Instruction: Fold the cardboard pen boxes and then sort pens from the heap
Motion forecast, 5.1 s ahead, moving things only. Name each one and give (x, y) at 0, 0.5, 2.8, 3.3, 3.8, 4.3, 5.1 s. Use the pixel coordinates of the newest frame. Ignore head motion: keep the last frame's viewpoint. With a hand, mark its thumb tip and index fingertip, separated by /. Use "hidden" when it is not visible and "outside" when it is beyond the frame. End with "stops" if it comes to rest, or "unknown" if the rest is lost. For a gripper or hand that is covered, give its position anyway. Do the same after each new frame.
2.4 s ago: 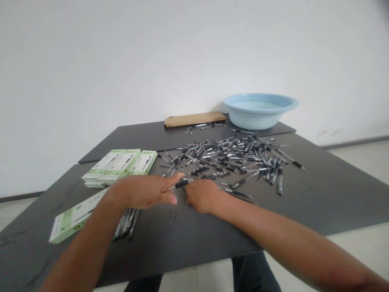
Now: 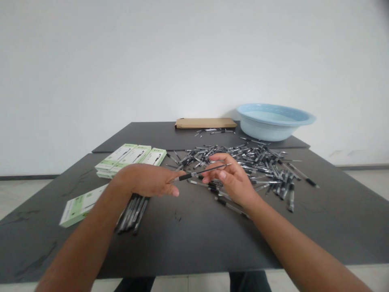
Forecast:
clear pen barrel with black grip: (179, 178) (181, 182) (170, 173) (172, 173) (173, 173) (172, 172) (177, 178)
thin black ink refill: (212, 169) (205, 174) hidden hidden hidden hidden hidden
left hand: (180, 193)/(184, 173) (181, 195)/(185, 175) (173, 188)/(175, 169) unknown
right hand: (220, 174)/(212, 161) (224, 168)/(225, 171) (229, 158)/(225, 156) (251, 149)/(247, 148) (249, 149)/(250, 158) (234, 140)/(235, 142) (229, 137)/(231, 135)

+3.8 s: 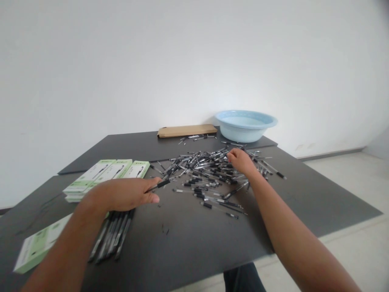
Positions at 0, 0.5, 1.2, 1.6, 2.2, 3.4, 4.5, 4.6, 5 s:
clear pen barrel with black grip: (157, 186) (156, 185) (162, 190) (161, 189) (159, 188) (168, 193) (171, 196) stops
silver pen tip cone: hidden hidden hidden hidden hidden (191, 183) (190, 189) (190, 190) (188, 193)
right hand: (229, 153)/(230, 161) (215, 146)/(216, 147) (212, 143)/(213, 140) (213, 143)/(214, 140) (214, 133)/(213, 132) (194, 182)/(194, 181) (189, 191)/(189, 190) (189, 191)/(189, 190) (189, 195)/(188, 193)

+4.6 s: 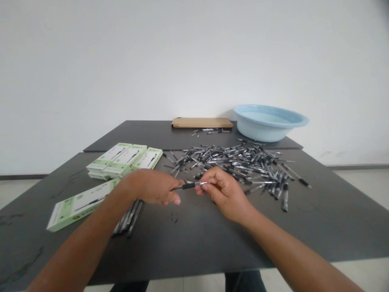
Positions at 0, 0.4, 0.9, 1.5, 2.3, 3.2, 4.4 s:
clear pen barrel with black grip: (182, 187) (183, 189) (183, 190) (184, 192) (185, 194) stops
silver pen tip cone: (204, 183) (201, 187) (203, 186) (205, 189) (203, 192) stops
left hand: (181, 202)/(183, 192) (181, 204)/(183, 194) (181, 205)/(182, 197) stops
right hand: (203, 185)/(202, 183) (203, 188)/(202, 186) (202, 196)/(200, 182) (202, 197)/(199, 186) (202, 195)/(202, 198) stops

